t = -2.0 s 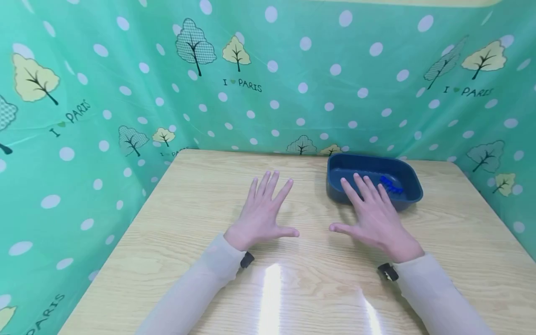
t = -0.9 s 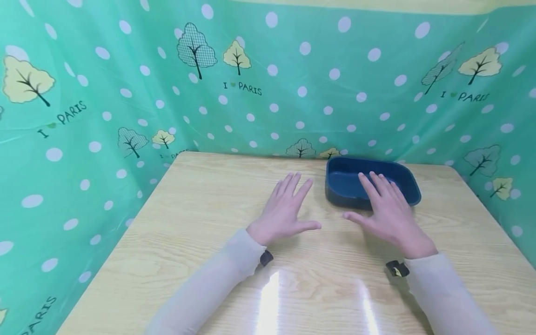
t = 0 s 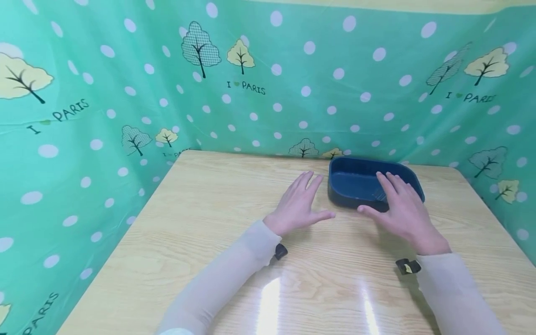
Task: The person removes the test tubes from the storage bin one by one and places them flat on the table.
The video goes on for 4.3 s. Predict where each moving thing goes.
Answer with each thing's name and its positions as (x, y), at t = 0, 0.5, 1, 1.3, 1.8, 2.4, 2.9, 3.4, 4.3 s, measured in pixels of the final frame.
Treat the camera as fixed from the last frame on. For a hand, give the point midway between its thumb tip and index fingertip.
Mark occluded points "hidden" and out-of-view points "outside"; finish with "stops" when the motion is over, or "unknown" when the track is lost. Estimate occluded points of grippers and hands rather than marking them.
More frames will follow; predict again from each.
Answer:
left hand: (326, 195) (330, 190) (332, 186) (336, 185) (337, 183) stops
right hand: (369, 191) (379, 188) (387, 186) (391, 187) (396, 189) (403, 187) (411, 189) (407, 191) (405, 191)

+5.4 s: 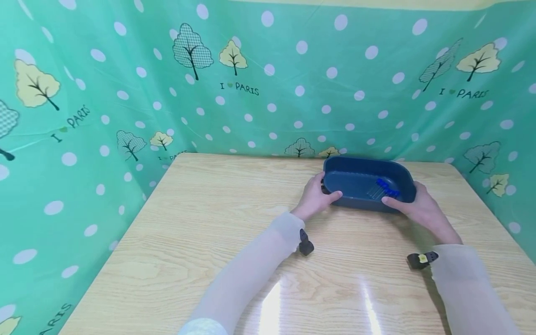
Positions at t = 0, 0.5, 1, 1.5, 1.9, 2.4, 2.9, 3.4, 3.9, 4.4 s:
dark blue plastic storage bin: (369, 184) (368, 185) (365, 185) (363, 185) (361, 186) (360, 185) stops
left hand: (331, 181) (329, 182) (326, 183) (324, 183) (322, 184) (321, 184) stops

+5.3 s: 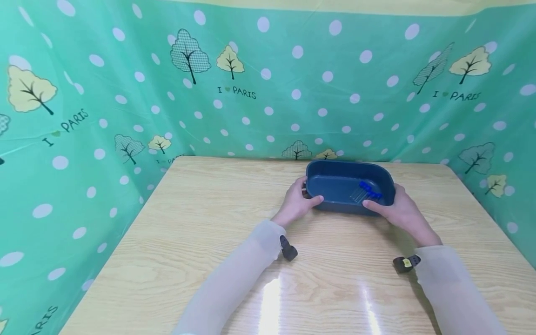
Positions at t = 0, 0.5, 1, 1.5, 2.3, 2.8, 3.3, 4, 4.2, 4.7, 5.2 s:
dark blue plastic storage bin: (350, 188) (348, 188) (347, 188) (345, 188) (340, 188) (337, 188) (334, 187) (331, 188) stops
left hand: (312, 187) (311, 187) (309, 188) (307, 188) (302, 188) (299, 188) (297, 188) (293, 189) (292, 189) stops

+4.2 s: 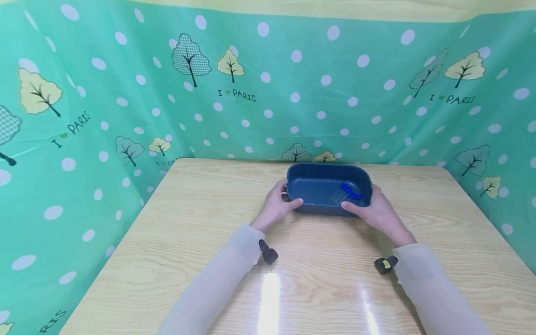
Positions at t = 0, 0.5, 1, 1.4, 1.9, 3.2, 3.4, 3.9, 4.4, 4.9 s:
dark blue plastic storage bin: (329, 190) (327, 190) (326, 190) (324, 190) (322, 190) (317, 190) (316, 190) (314, 190) stops
left hand: (292, 190) (290, 191) (288, 191) (286, 191) (284, 191) (279, 192) (278, 192) (277, 193) (275, 193) (272, 194)

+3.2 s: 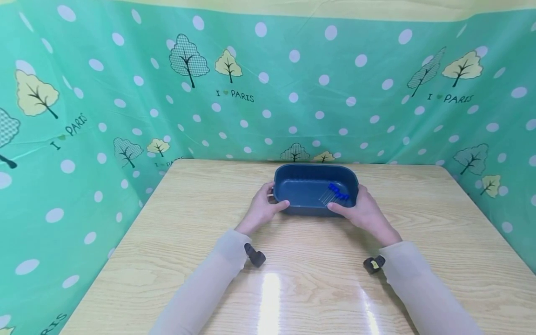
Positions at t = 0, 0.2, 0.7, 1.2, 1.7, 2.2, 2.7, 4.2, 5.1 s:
dark blue plastic storage bin: (316, 190) (315, 190) (313, 190) (311, 191) (309, 191) (307, 191) (305, 191) (300, 191) (299, 191)
left hand: (278, 192) (277, 193) (275, 193) (273, 193) (271, 194) (269, 195) (267, 194) (262, 194) (261, 194)

